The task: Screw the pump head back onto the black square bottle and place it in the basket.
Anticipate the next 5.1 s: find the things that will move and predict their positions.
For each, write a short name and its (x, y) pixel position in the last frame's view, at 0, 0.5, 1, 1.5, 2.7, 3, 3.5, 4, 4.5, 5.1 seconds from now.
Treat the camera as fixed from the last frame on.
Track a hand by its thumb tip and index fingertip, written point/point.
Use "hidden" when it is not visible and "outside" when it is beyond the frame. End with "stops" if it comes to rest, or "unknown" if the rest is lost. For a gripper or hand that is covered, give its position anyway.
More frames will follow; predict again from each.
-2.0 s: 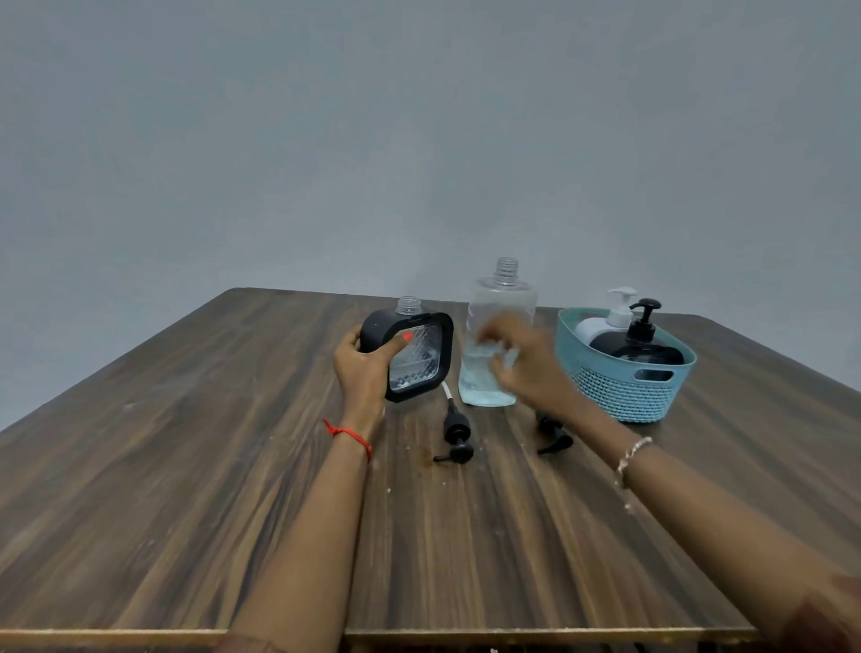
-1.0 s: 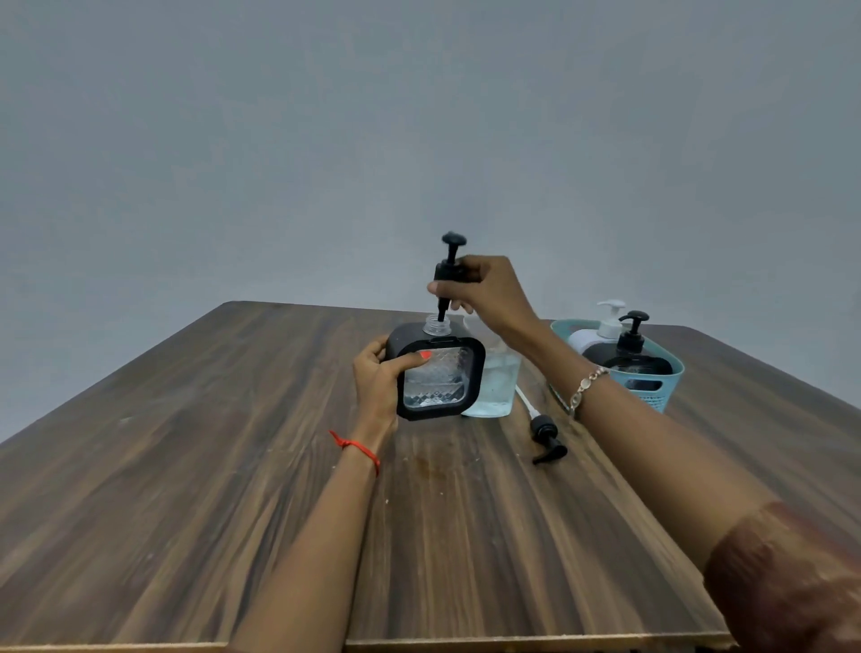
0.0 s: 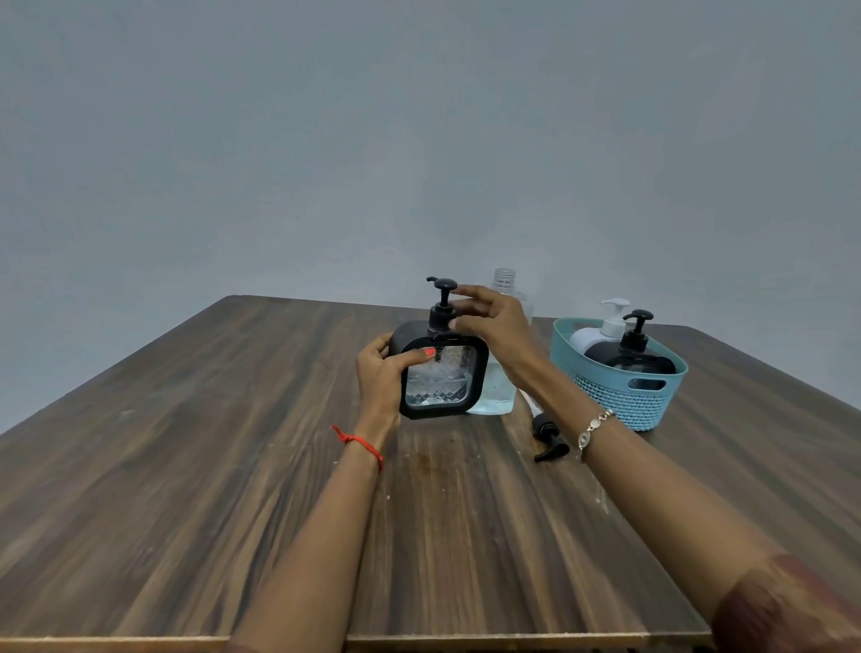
black square bottle: (440, 372) (443, 376) (443, 377) (444, 379) (621, 241) (619, 253) (607, 299) (589, 320) stops
black pump head with short tube: (443, 310) (451, 308) (455, 310) (455, 312) (638, 190) (632, 215) (616, 266) (605, 301) stops
left hand: (431, 356)/(421, 337) (432, 360)/(424, 342) (437, 363)/(426, 343) (439, 364)/(428, 343) (616, 231)/(601, 206) (612, 246)/(600, 227) (599, 291)/(594, 285) (577, 332)/(585, 330) (581, 320)/(594, 314) (477, 383)/(467, 384)
right hand: (452, 325)/(449, 293) (425, 326)/(456, 326) (423, 321)/(453, 336) (431, 333)/(439, 323) (648, 249)/(648, 198) (640, 264)/(641, 225) (626, 309)/(624, 281) (636, 335)/(625, 341) (676, 275)/(649, 257) (550, 421)/(520, 419)

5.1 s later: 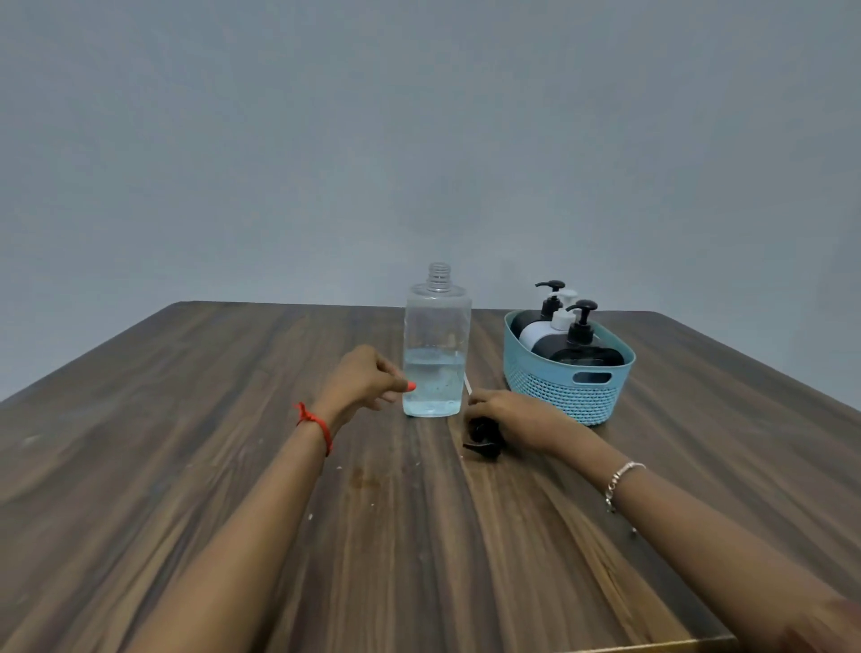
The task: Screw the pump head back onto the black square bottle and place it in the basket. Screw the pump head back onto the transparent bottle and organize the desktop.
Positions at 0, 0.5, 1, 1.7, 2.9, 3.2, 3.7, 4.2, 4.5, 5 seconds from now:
black pump head with long tube: (482, 429) (575, 135) (509, 120) (444, 253) (438, 259) stops
left hand: (415, 386)/(404, 388) (440, 340)/(411, 309) (444, 323)/(415, 296) stops
right hand: (496, 421)/(466, 420) (545, 153)/(548, 157) (490, 146)/(491, 154) (427, 265)/(430, 259) (426, 275)/(436, 262) (415, 272)/(446, 262) (408, 266)/(440, 260) (417, 270)/(443, 271) (418, 273)/(429, 262) (421, 271)/(434, 262)

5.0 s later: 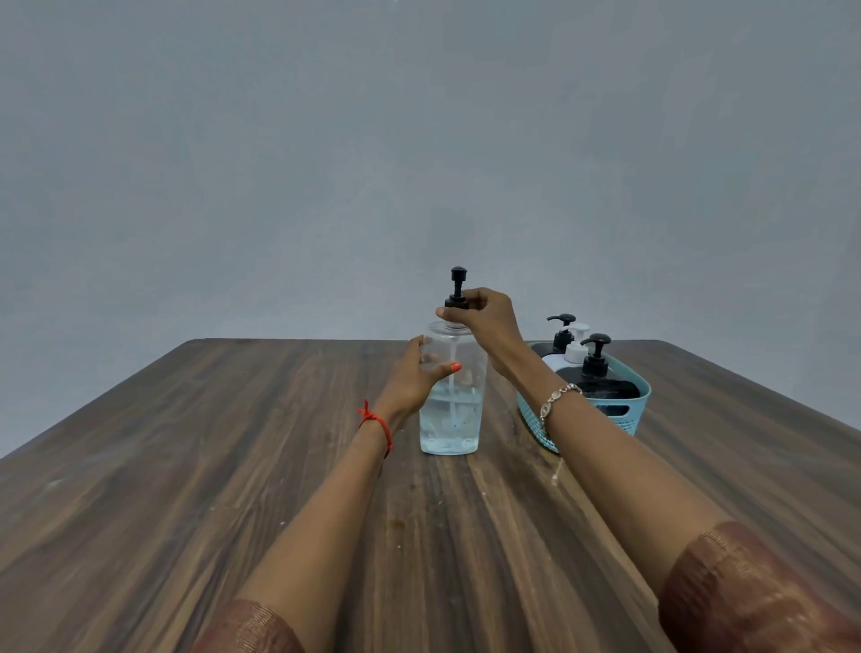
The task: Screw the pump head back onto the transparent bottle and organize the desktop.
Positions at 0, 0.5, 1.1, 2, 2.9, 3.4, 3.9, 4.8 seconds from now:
black square bottle: (543, 351) (543, 351) (543, 351) (543, 351) (543, 351) (543, 351) (551, 356) (486, 342)
black pump head with short tube: (562, 333) (562, 333) (562, 333) (562, 333) (562, 333) (562, 333) (563, 331) (491, 311)
tall transparent bottle: (453, 385) (452, 388) (453, 387) (573, 250) (604, 314) stops
black pump head with long tube: (456, 299) (457, 300) (456, 304) (583, 175) (608, 271) stops
light blue plastic basket: (584, 405) (584, 405) (584, 405) (584, 405) (584, 405) (584, 405) (577, 404) (496, 391)
left hand: (463, 361)/(433, 338) (462, 360)/(434, 338) (436, 388)/(441, 373) (546, 254)/(548, 258) (580, 319)/(592, 322) (593, 316)/(589, 312) (540, 325)/(545, 341) (460, 375)/(482, 365)
right hand: (440, 309)/(452, 300) (438, 306)/(445, 303) (458, 388)/(459, 369) (585, 260)/(589, 233) (618, 320)/(614, 304) (607, 333)/(618, 332) (606, 339)/(602, 356) (544, 381)/(531, 396)

